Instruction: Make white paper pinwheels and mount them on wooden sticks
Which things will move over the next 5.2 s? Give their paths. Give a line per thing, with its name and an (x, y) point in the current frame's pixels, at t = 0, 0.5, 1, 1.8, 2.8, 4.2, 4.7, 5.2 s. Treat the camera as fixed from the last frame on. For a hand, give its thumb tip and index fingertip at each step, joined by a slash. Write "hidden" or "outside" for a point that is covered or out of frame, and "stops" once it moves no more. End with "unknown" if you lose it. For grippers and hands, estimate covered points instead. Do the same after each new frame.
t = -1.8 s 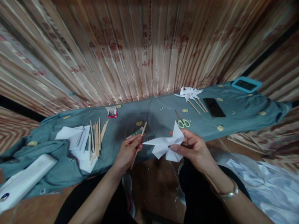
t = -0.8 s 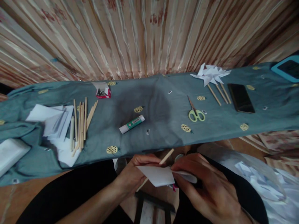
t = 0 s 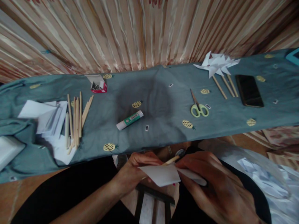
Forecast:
white paper pinwheel: (170, 174) (171, 173) (172, 169) (170, 143) (157, 138) (155, 140) stops
wooden stick: (163, 166) (164, 165) (164, 164) (148, 170) (147, 175) (154, 175) (155, 174) (156, 176)
left hand: (163, 172)/(163, 167) (163, 171)/(163, 168) (163, 166)/(163, 164) (163, 158)/(165, 157) (158, 160)/(157, 152) (160, 157)/(161, 159) (160, 156)/(160, 160) (162, 162)/(163, 163)
right hand: (183, 177)/(177, 167) (183, 172)/(176, 165) (184, 166)/(181, 158) (172, 145)/(174, 137) (156, 143)/(161, 132) (153, 144)/(160, 134) (156, 140)/(160, 133) (155, 141)/(160, 133)

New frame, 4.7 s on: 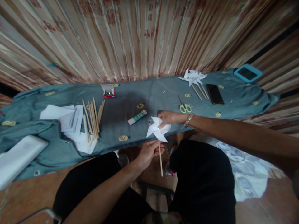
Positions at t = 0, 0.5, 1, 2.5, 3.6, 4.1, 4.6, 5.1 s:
white paper pinwheel: (158, 129) (158, 129) (159, 128) (165, 97) (166, 103) (164, 101) (163, 100) (168, 103)
wooden stick: (160, 153) (161, 154) (162, 153) (167, 122) (165, 128) (164, 124) (164, 123) (166, 127)
left hand: (163, 140)/(163, 143) (165, 143)/(165, 144) (164, 146)/(165, 146) (173, 117)/(170, 118) (170, 123)/(168, 123) (170, 122)/(168, 120) (169, 122)/(167, 118) (171, 126)/(167, 123)
right hand: (158, 130)/(161, 125) (158, 130)/(161, 124) (158, 131)/(161, 124) (176, 108)/(171, 110) (182, 101)/(177, 101) (179, 105)/(177, 107) (172, 110)/(171, 111) (186, 97)/(182, 96)

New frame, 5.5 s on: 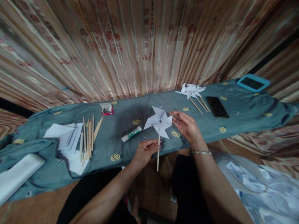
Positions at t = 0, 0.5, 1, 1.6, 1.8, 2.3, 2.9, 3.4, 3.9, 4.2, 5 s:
white paper pinwheel: (160, 121) (157, 119) (158, 117) (157, 116) (155, 116) (155, 115) (163, 121) (164, 121) (160, 118) (159, 117) (158, 115)
wooden stick: (159, 147) (157, 145) (157, 142) (157, 142) (156, 140) (156, 140) (159, 145) (160, 146) (158, 142) stops
left hand: (163, 147)/(162, 142) (162, 144)/(160, 139) (162, 142)/(159, 137) (161, 141)/(159, 137) (160, 140)/(158, 136) (160, 140)/(158, 136) (164, 146)/(163, 141) (164, 147)/(163, 142) (162, 143)/(160, 138) (161, 142)/(159, 137) (161, 141)/(159, 137)
right hand: (179, 114)/(175, 113) (178, 115)/(174, 116) (178, 117)/(174, 118) (177, 118)/(172, 119) (175, 120)/(171, 121) (168, 129)/(162, 131) (184, 115)/(181, 114) (179, 118)/(180, 118) (174, 122)/(175, 123) (171, 125)/(171, 125) (168, 127)/(166, 131)

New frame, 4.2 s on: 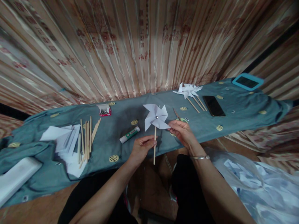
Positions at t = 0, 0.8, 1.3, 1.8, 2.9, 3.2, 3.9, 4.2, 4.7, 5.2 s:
white paper pinwheel: (156, 117) (156, 115) (160, 118) (157, 117) (156, 116) (162, 120) (158, 117) (158, 116) (160, 114) (154, 104)
wooden stick: (155, 141) (155, 141) (158, 143) (156, 142) (156, 141) (160, 145) (158, 142) (157, 141) (160, 139) (159, 130)
left hand: (159, 142)/(157, 137) (159, 141)/(157, 137) (162, 143)/(160, 139) (161, 141)/(158, 137) (160, 140)/(158, 136) (164, 145)/(162, 141) (162, 141)/(159, 137) (161, 140)/(159, 137) (164, 139)/(162, 136) (163, 130)/(160, 126)
right hand: (169, 125)/(169, 125) (165, 127)/(164, 131) (172, 120)/(171, 118) (169, 125)/(169, 125) (169, 126)/(166, 130) (181, 116)/(180, 114) (173, 122)/(171, 122) (170, 125)/(167, 126) (167, 129)/(164, 130) (159, 139)/(160, 141)

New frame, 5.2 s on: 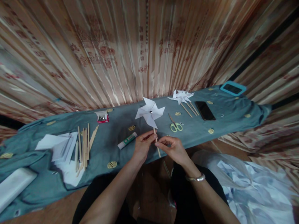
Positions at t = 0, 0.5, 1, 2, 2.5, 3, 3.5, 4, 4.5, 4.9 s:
white paper pinwheel: (150, 112) (159, 102) (173, 96) (170, 99) stops
wooden stick: (155, 136) (167, 124) (180, 108) (179, 112) stops
left hand: (159, 135)/(157, 132) (157, 134)/(154, 128) (157, 137)/(153, 132) (156, 141)/(154, 137) outside (47, 200)/(58, 198) (66, 150)/(63, 145) (66, 152)/(65, 148) (61, 149)/(64, 148) (60, 148)/(62, 147)
right hand: (155, 144)/(157, 146) (166, 129)/(168, 133) (181, 113)/(183, 114) (178, 116)/(181, 118) (150, 155)/(152, 156) (139, 187)/(140, 184) (154, 190)/(156, 184) (155, 191)/(156, 185) (159, 193)/(160, 186) (161, 192)/(162, 185)

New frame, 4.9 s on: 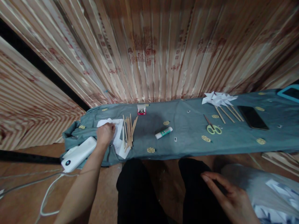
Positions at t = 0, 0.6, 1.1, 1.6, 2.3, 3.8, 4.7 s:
folded white paper sheet: (110, 131) (128, 127) (185, 135) (184, 135) (185, 136) (180, 135) (180, 136)
left hand: (114, 126)/(113, 127) (131, 128)/(133, 127) (191, 143)/(192, 142) (183, 142)/(184, 143) (181, 143)/(183, 143) (180, 147)/(182, 139) (180, 150)/(181, 141)
right hand: (205, 180)/(202, 176) (204, 180)/(199, 177) (196, 145)/(192, 137) (196, 144)/(192, 142) (195, 141)/(193, 142) (180, 132)/(179, 132) (179, 132)/(179, 132)

